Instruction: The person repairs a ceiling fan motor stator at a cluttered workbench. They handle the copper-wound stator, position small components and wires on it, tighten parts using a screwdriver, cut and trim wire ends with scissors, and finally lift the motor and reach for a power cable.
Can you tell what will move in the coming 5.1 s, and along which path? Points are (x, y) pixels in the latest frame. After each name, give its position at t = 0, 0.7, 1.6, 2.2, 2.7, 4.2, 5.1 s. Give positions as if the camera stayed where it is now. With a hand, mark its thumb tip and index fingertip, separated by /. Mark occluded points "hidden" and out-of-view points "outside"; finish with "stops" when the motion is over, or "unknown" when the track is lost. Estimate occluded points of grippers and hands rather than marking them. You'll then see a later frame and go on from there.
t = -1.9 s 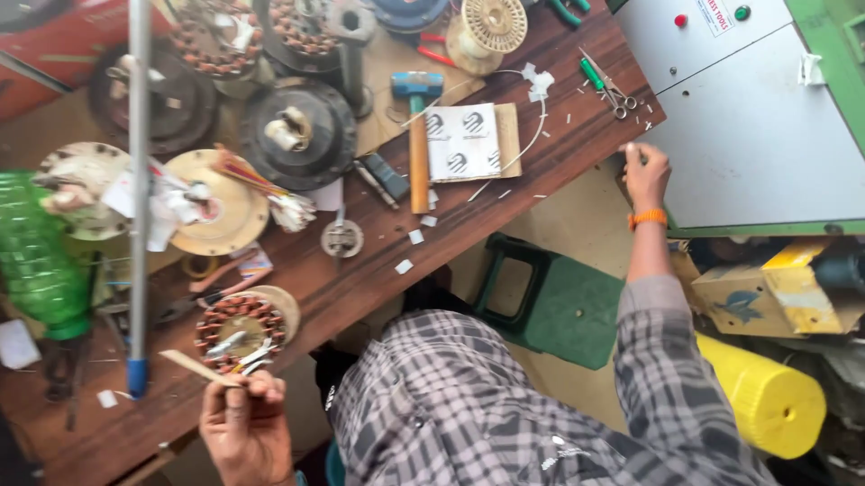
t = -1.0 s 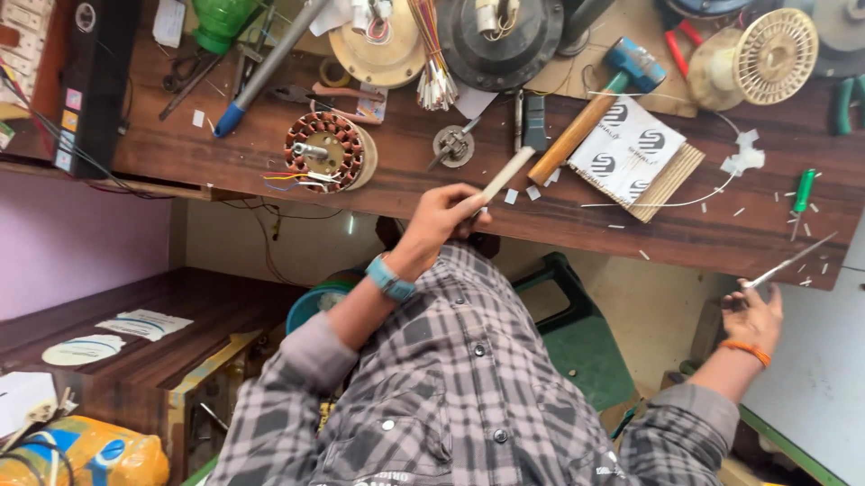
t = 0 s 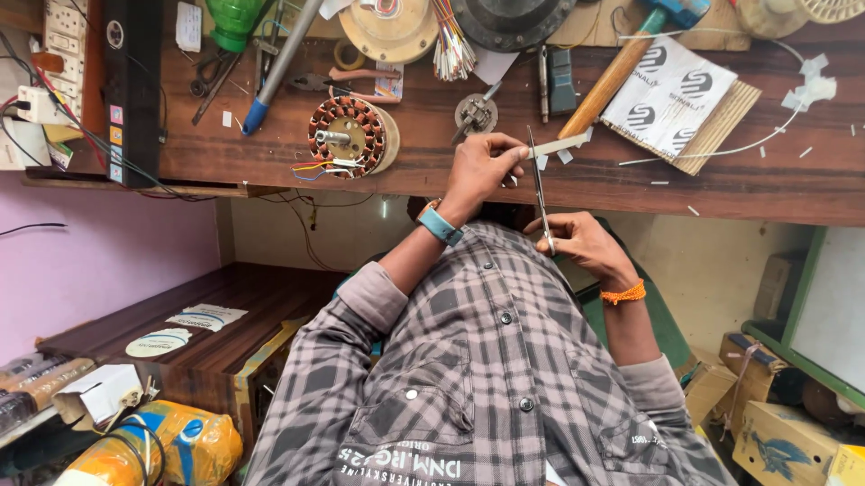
steel scissors: (541, 196) (515, 142) (534, 146) stops
short cream insulation sleeve: (524, 154) (486, 174) (522, 232) (495, 221) (488, 232) (442, 173) (435, 190)
long cream insulation sleeve: (561, 143) (523, 109) stops
left hand: (524, 149)/(527, 149) (477, 178)/(490, 173) (526, 228)/(518, 228) (498, 218)/(488, 219) (492, 231)/(481, 232) (443, 173)/(434, 172) (430, 186)/(431, 196)
right hand: (538, 248)/(531, 237) (522, 163)/(525, 149) (594, 208)/(591, 207) (643, 153)/(657, 164) (618, 185)/(622, 189) (625, 85)/(631, 83) (559, 243)/(563, 241)

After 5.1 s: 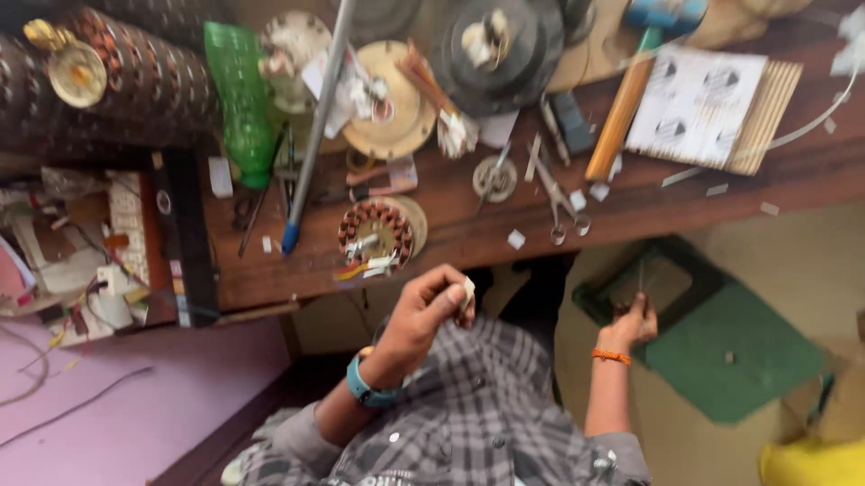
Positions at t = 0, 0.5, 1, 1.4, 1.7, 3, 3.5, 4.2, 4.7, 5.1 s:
short cream insulation sleeve: (466, 290) (384, 356) (428, 312) (397, 275) (390, 255) hidden hidden hidden hidden hidden
copper-wound fan stator: (374, 238) (374, 238) (374, 238) (374, 238) (374, 238) (396, 232) stops
white cable tie: hidden (482, 219) (465, 193) stops
left hand: (458, 288)/(463, 298) (375, 362)/(386, 358) (417, 317)/(422, 307) (373, 303)/(362, 287) (365, 296)/(338, 263) (400, 268)/(388, 260) (398, 267)/(385, 258) (392, 271)/(387, 259) (387, 268)/(388, 264) (397, 270)/(393, 261)
right hand: (639, 286)/(643, 283) (509, 249)/(512, 236) (453, 287)/(439, 290) (408, 283)/(401, 268) (400, 257)/(391, 252) (418, 265)/(408, 253) stops

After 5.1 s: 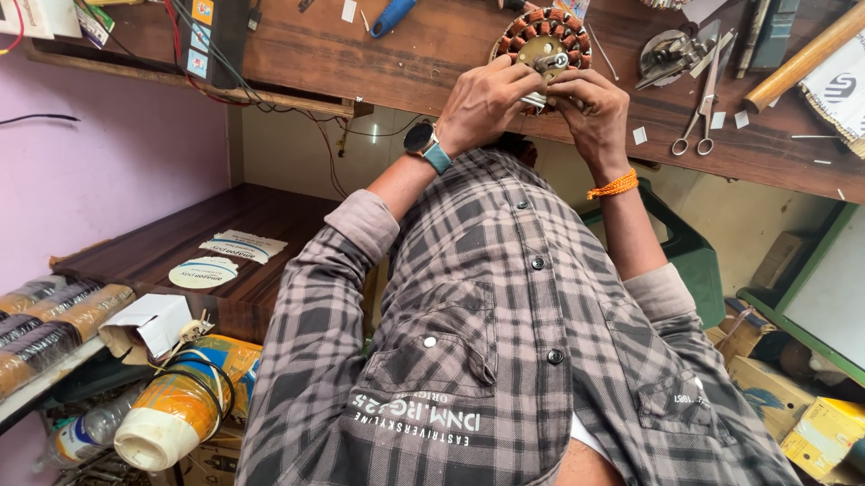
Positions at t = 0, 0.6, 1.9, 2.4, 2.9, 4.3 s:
right hand: (549, 97)/(548, 85) (542, 104)/(547, 97) (581, 91)/(576, 77) (585, 94)/(586, 87) (553, 105)/(558, 96) (635, 110)/(637, 107)

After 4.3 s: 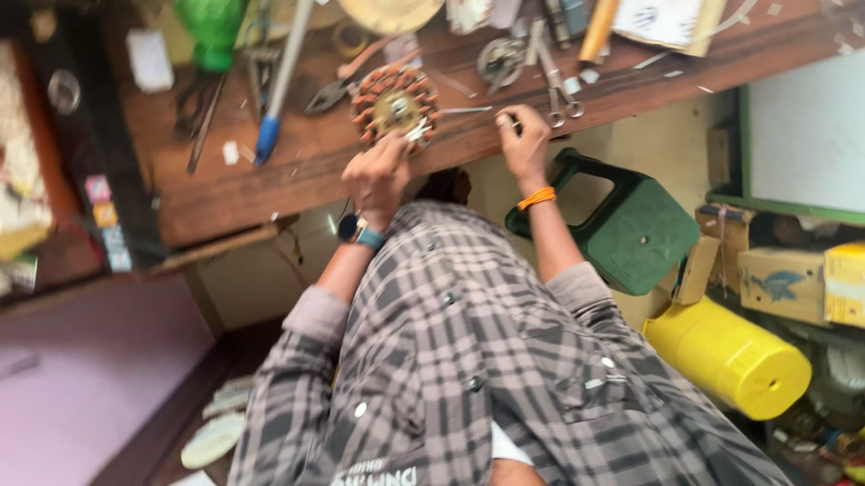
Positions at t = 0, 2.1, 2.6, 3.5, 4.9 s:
green-handled screwdriver: hidden (782, 46) (505, 168) (491, 162) (502, 137)
copper-wound fan stator: (395, 108) (427, 86) (422, 94) (426, 98) (427, 89)
left hand: (405, 147)/(405, 143) (440, 118)/(434, 119) (439, 129)/(428, 129) (442, 124)/(427, 125) (438, 116)/(432, 116)
right hand: (499, 112)/(500, 109) (781, 17)/(795, 17) (475, 155)/(497, 151) (463, 148)/(475, 134) (468, 125)/(481, 120)

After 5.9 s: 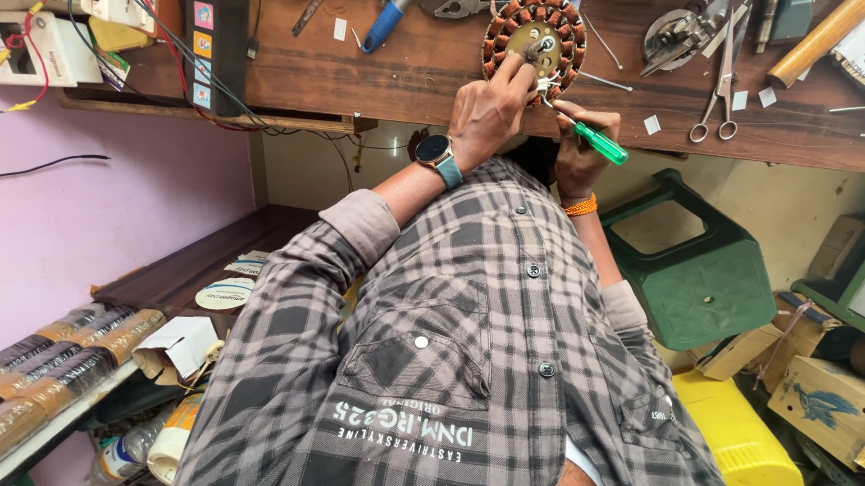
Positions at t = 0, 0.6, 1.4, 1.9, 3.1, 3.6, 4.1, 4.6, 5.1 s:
green-handled screwdriver: (595, 138) (573, 145) (602, 133) (615, 125) (601, 28) stops
white cable tie: (603, 80) (603, 80) (603, 80) (603, 80) (630, 107) (560, 134) (561, 127) (556, 121) (556, 114)
left hand: (530, 86)/(523, 82) (524, 89)/(526, 81) (527, 83)/(529, 80) (524, 86)/(528, 81) (542, 92)/(531, 86) (545, 97)/(532, 90) (545, 93)/(534, 90) (546, 96)/(540, 80) (546, 92)/(546, 66)
right hand: (560, 109)/(581, 108) (547, 110)/(563, 117) (563, 103)/(584, 103) (582, 109)/(581, 103) (629, 144)/(628, 151) (575, 161)/(578, 167) (571, 157)/(575, 166) (562, 141)/(566, 147) (560, 133)/(566, 138)

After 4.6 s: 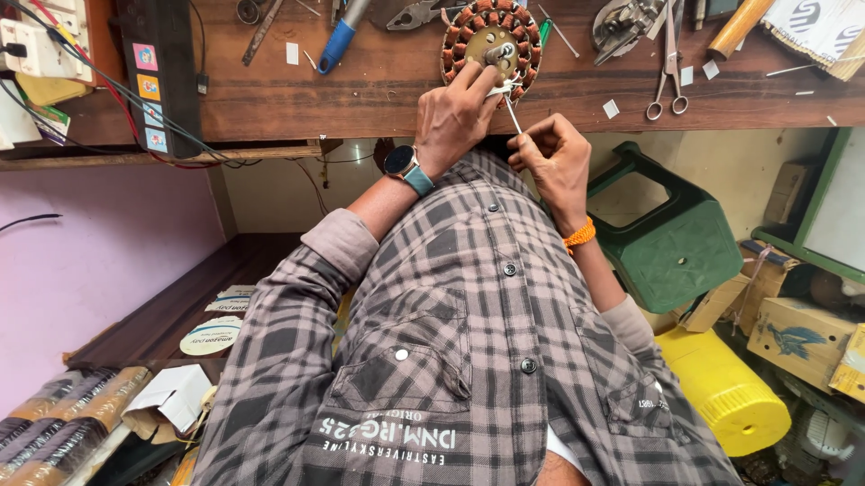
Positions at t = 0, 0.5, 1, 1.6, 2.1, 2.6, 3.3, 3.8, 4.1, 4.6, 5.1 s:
copper-wound fan stator: (492, 50) (492, 43) (484, 44) (483, 43) (486, 40) (487, 34) (461, 17) outside (446, 2) (440, 10) (427, 16)
white cable tie: (514, 116) (513, 110) (506, 110) (497, 111) (504, 91) (503, 76) (478, 57) (478, 57) (468, 52) (462, 62) (454, 68)
left hand: (501, 94)/(493, 79) (501, 89)/(497, 66) (493, 93)/(494, 72) (487, 93)/(489, 86) (490, 88)/(492, 79) (502, 81)/(491, 71) (469, 60)/(465, 56) (461, 40)/(457, 30) (456, 46)/(451, 30) (457, 56)/(446, 46) (445, 62)/(435, 57)
right hand: (522, 134)/(526, 139) (519, 127)/(525, 130) (515, 126)/(520, 130) (494, 137)/(508, 133) (505, 95)/(513, 93) (509, 73)/(507, 77) outside (488, 10)/outside (485, 30)/(465, 8) (462, 36)/(457, 30) (457, 24)/(449, 22)

